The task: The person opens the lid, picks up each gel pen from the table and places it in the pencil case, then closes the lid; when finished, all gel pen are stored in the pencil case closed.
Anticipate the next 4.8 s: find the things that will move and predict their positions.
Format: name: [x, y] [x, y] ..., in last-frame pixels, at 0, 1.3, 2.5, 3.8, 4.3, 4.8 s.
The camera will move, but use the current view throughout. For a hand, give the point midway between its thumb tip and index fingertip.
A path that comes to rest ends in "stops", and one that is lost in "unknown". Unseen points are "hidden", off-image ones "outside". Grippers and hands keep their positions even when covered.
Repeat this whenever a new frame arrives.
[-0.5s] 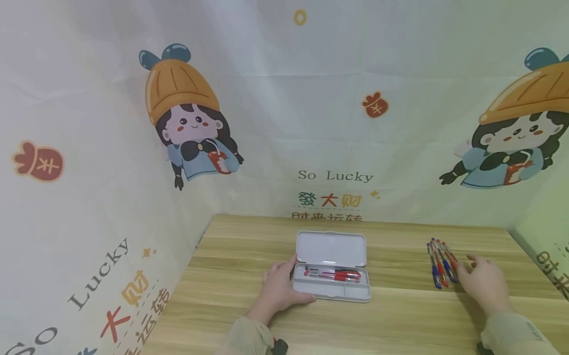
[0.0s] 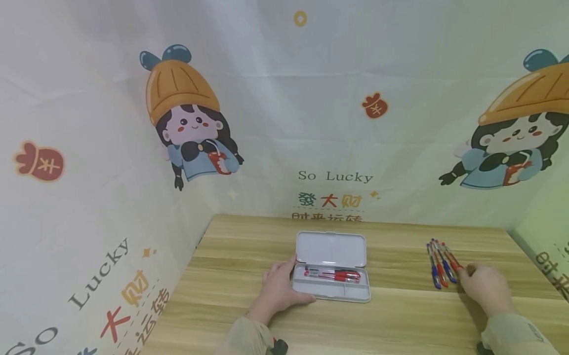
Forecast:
red gel pen: [459, 264] [460, 262] [402, 247] [336, 259] [328, 271] [329, 274]
right hand: [447, 263] [446, 264] [391, 247] [334, 258] [324, 268] [325, 274]

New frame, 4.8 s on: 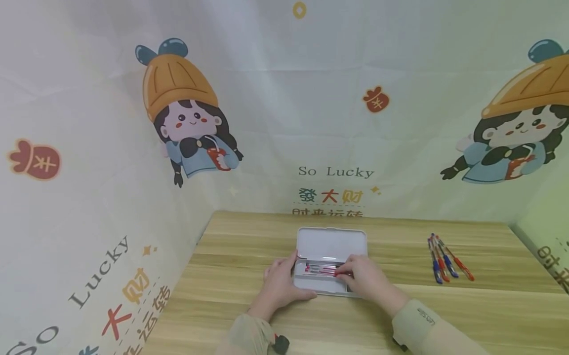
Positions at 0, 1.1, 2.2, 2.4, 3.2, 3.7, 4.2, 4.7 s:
right hand: [326, 270] [358, 242] [433, 237] [440, 238] [446, 246] [447, 253] [446, 258] [446, 260]

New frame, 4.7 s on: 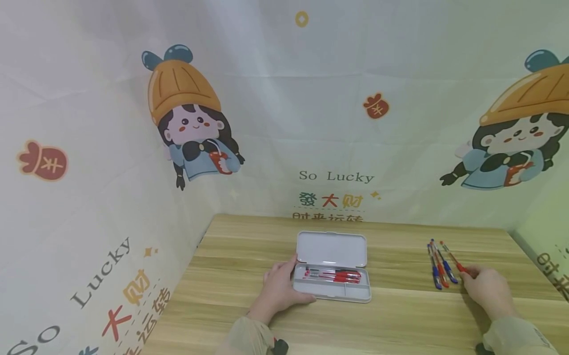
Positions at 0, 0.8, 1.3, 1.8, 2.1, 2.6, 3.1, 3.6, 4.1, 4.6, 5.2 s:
red gel pen: [457, 262] [424, 249] [398, 245] [371, 248] [357, 251] [337, 262] [329, 271] [328, 276] stops
right hand: [445, 266] [416, 251] [392, 248] [368, 250] [355, 252] [339, 261] [333, 270] [331, 271] [339, 265] [359, 250] [388, 244]

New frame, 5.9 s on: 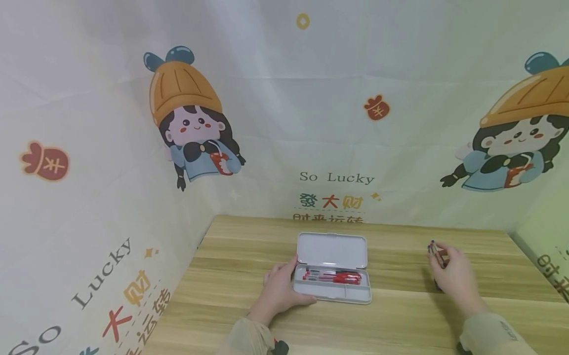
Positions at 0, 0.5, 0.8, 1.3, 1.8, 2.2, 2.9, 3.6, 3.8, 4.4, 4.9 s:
blue gel pen: [445, 262] [445, 262] [445, 262] [445, 263] [446, 264] [446, 264] [440, 256] [401, 245] [392, 245] [359, 249] [339, 258]
right hand: [414, 244] [428, 248] [434, 250] [438, 260] [436, 264] [434, 266] [431, 261] [395, 250] [386, 249] [360, 253] [342, 259]

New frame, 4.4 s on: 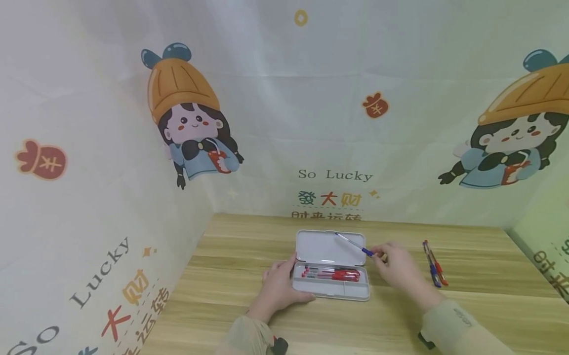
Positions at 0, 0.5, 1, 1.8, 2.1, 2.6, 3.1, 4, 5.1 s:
blue gel pen: [357, 247] [337, 255] [329, 264] [329, 268] stops
right hand: [358, 251] [341, 257] [334, 262] [333, 265] [332, 264] [339, 250] [357, 240] [398, 238] [424, 249]

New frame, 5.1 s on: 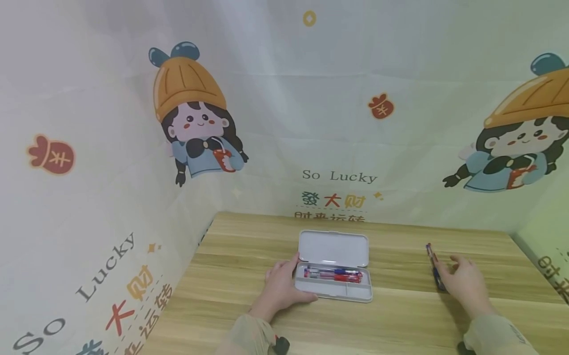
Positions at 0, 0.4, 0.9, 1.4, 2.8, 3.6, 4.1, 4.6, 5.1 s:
red gel pen: [437, 262] [439, 264] [440, 265] [441, 265] [398, 251] [367, 252] [349, 257] [339, 263] [333, 267]
right hand: [428, 252] [427, 263] [427, 266] [428, 268] [390, 253] [364, 254] [349, 258] [340, 261] [335, 263]

